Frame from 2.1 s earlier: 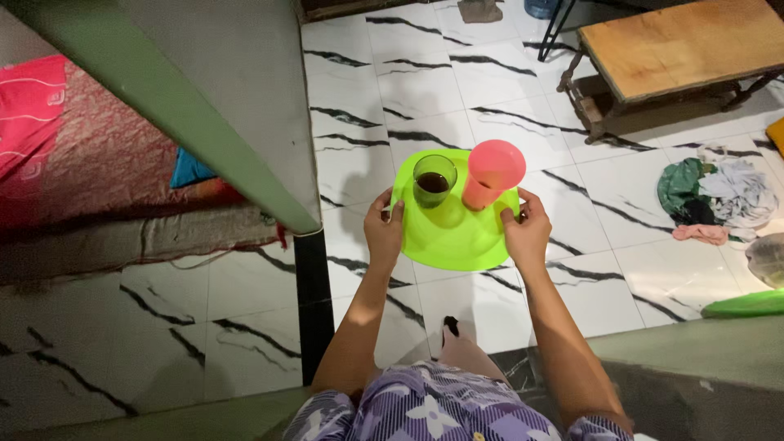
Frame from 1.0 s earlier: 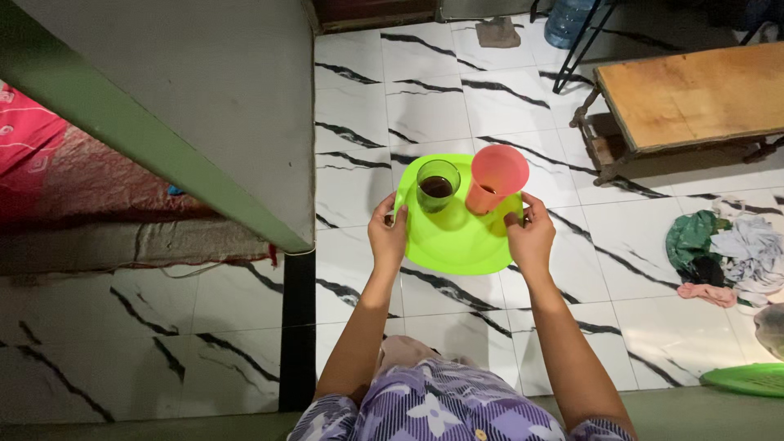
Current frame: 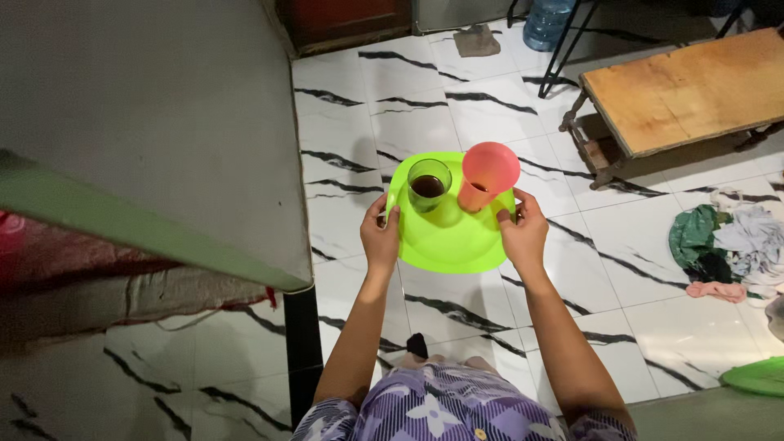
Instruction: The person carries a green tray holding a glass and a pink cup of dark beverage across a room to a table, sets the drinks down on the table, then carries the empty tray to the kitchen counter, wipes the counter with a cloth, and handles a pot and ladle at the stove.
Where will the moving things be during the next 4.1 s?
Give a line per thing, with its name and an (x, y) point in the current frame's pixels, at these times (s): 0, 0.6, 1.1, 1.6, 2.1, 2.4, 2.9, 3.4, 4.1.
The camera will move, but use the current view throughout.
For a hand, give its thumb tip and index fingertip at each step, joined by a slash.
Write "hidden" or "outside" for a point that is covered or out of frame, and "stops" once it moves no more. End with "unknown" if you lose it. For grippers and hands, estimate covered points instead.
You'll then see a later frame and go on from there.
green plastic tray: (451, 213) (426, 186) (425, 175) (445, 142) (488, 112) (502, 107) (494, 89) (477, 58) (459, 47)
clear glass of dark beverage: (428, 184) (407, 158) (406, 148) (426, 116) (468, 88) (483, 83) (476, 66) (462, 35) (445, 23)
pink plastic cup: (488, 174) (462, 150) (459, 140) (480, 106) (521, 76) (535, 72) (527, 55) (511, 26) (491, 16)
left hand: (397, 207)/(389, 194) (376, 179)/(372, 167) (377, 169)/(372, 157) (398, 138)/(392, 128) (441, 108)/(435, 98) (456, 104)/(449, 95) (448, 82)/(441, 76) (435, 52)/(429, 44) (418, 38)/(415, 31)
right hand: (502, 212)/(512, 192) (474, 186)/(485, 167) (472, 174)/(482, 158) (493, 140)/(501, 124) (536, 108)/(542, 93) (549, 102)/(555, 87) (538, 84)/(545, 70) (519, 54)/(528, 42) (498, 43)/(507, 34)

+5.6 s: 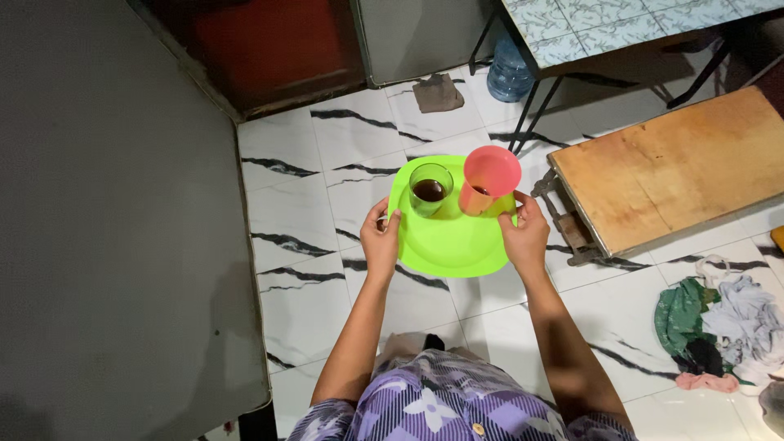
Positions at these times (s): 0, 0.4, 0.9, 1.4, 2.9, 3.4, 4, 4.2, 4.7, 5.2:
green plastic tray: (452, 217) (451, 200) (437, 166) (415, 136) (475, 87) (509, 71) (512, 64) (510, 56) (500, 32) (489, 24)
clear glass of dark beverage: (430, 189) (431, 173) (420, 140) (400, 110) (459, 63) (492, 47) (497, 40) (496, 32) (488, 8) (479, 0)
pink plastic cup: (489, 179) (487, 164) (475, 131) (452, 104) (511, 54) (546, 37) (550, 32) (547, 23) (539, 2) outside
left hand: (398, 213)/(391, 199) (400, 196)/(394, 184) (388, 157)/(384, 149) (367, 124)/(366, 117) (430, 75)/(427, 72) (462, 58)/(459, 56) (468, 47)/(465, 46) (467, 39)/(463, 38) (459, 14)/(456, 14) (451, 5)/(448, 4)
right hand: (502, 210)/(512, 191) (502, 196)/(511, 178) (486, 163)/(495, 148) (461, 135)/(469, 121) (519, 84)/(528, 69) (554, 67)/(563, 53) (556, 63)/(565, 49) (554, 54)/(564, 40) (543, 31)/(552, 19) (531, 24)/(542, 12)

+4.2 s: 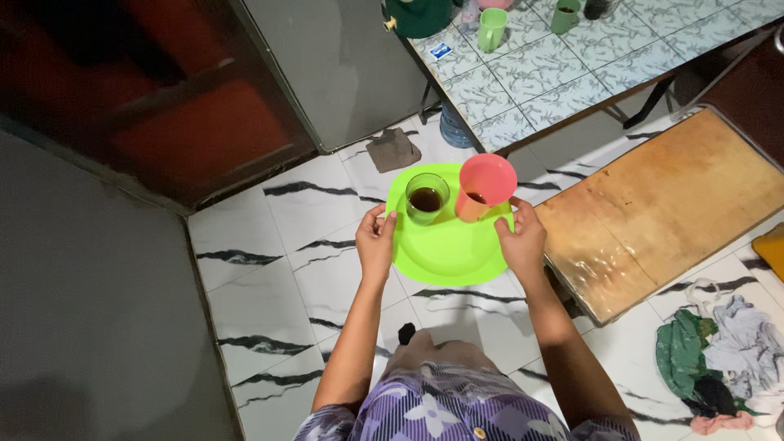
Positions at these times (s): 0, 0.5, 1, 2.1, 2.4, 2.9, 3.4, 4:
green plastic tray: (448, 225) (432, 197) (417, 185) (470, 143) (489, 135) (505, 131) (504, 107) (494, 74)
clear glass of dark beverage: (426, 198) (413, 170) (400, 158) (450, 121) (467, 114) (484, 110) (485, 86) (477, 53)
pink plastic cup: (484, 186) (470, 161) (456, 151) (504, 107) (521, 98) (538, 94) (537, 72) (528, 43)
left hand: (394, 214)/(390, 207) (379, 182)/(377, 177) (368, 169)/(366, 164) (420, 134)/(417, 130) (438, 127)/(433, 124) (455, 123)/(450, 120) (456, 98)/(452, 96) (449, 62)/(446, 61)
right hand: (499, 218)/(508, 197) (481, 192)/(489, 174) (465, 182)/(476, 164) (518, 136)/(524, 120) (535, 127)/(540, 111) (550, 123)/(556, 107) (549, 99)/(555, 86) (538, 69)/(546, 59)

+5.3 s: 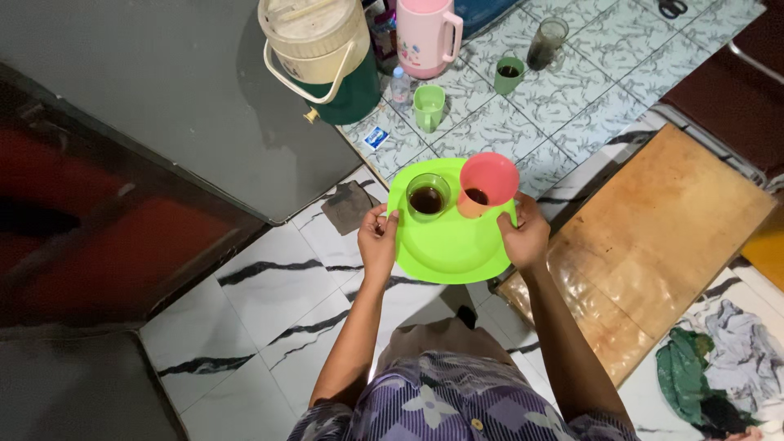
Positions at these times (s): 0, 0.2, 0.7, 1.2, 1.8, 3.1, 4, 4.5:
green plastic tray: (451, 220) (459, 211) (482, 197) (500, 187) (516, 187) (504, 152) (488, 138) (489, 143)
clear glass of dark beverage: (428, 197) (436, 187) (458, 172) (475, 164) (491, 165) (481, 129) (469, 119) (469, 124)
pink plastic cup: (486, 184) (496, 173) (518, 156) (535, 146) (550, 146) (540, 114) (522, 106) (517, 110)
left hand: (395, 214)/(392, 208) (403, 203)/(399, 198) (426, 190)/(421, 185) (444, 182)/(439, 178) (461, 183)/(453, 178) (451, 144)/(446, 139) (439, 131)/(435, 128) (439, 145)/(434, 136)
right hand: (503, 213)/(513, 194) (513, 202)/(521, 183) (535, 186)/(541, 168) (553, 177)/(559, 157) (568, 175)/(574, 155) (553, 143)/(560, 127) (534, 134)/(543, 117) (532, 134)/(540, 118)

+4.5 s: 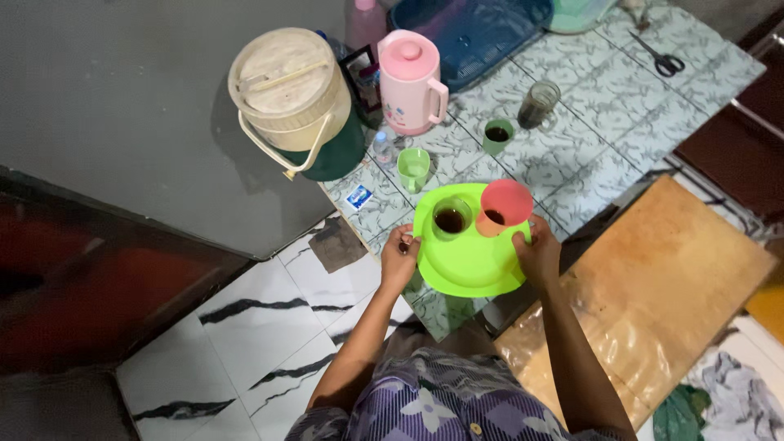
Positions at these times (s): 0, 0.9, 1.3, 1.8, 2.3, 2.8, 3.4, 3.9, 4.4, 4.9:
green plastic tray: (472, 240) (483, 224) (485, 225) (484, 229) (483, 229) (478, 227) (476, 225) (474, 225) stops
pink plastic cup: (502, 207) (501, 192) (500, 196) (497, 201) (495, 203) (490, 202) (491, 200) (488, 198) stops
left hand: (418, 239)/(413, 228) (438, 238)/(431, 228) (444, 242)/(436, 234) (447, 247)/(438, 241) (446, 247)/(439, 241) (442, 246)/(435, 240) (440, 240)/(433, 234) (439, 242)/(431, 237) stops
right hand: (518, 234)/(527, 216) (522, 208)/(524, 191) (523, 208)/(525, 191) (519, 211)/(519, 193) (516, 212)/(516, 194) (510, 210)/(509, 192) (509, 210)/(510, 192) (506, 206)/(506, 190) (501, 206)/(500, 192) (501, 206)/(499, 191)

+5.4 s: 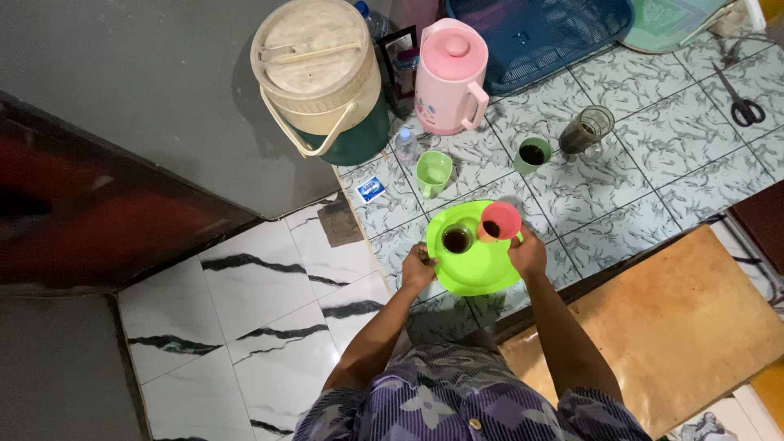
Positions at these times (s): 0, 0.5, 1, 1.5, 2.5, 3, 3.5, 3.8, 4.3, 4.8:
green plastic tray: (474, 249) (474, 248) (477, 248) (484, 246) (496, 243) (494, 243) (494, 243) (495, 242) (498, 242) (514, 234)
pink plastic cup: (499, 223) (499, 222) (499, 222) (504, 220) (515, 215) (518, 215) (518, 214) (525, 212) (549, 200) (583, 193)
left hand: (436, 259)/(430, 251) (437, 259)/(430, 251) (438, 257)/(429, 249) (446, 260)/(436, 252) (459, 256)/(449, 249) (458, 258)/(449, 251) (459, 257)/(449, 249) (459, 257)/(449, 249) (464, 255)/(456, 247) (478, 247)/(473, 242)
right hand: (514, 238)/(515, 221) (515, 237)/(515, 222) (515, 237)/(518, 219) (522, 232)/(524, 213) (528, 236)/(538, 213) (510, 236)/(534, 202) (506, 232)/(519, 214) (511, 229)/(519, 215) (532, 217)/(543, 201) (567, 206)/(581, 192)

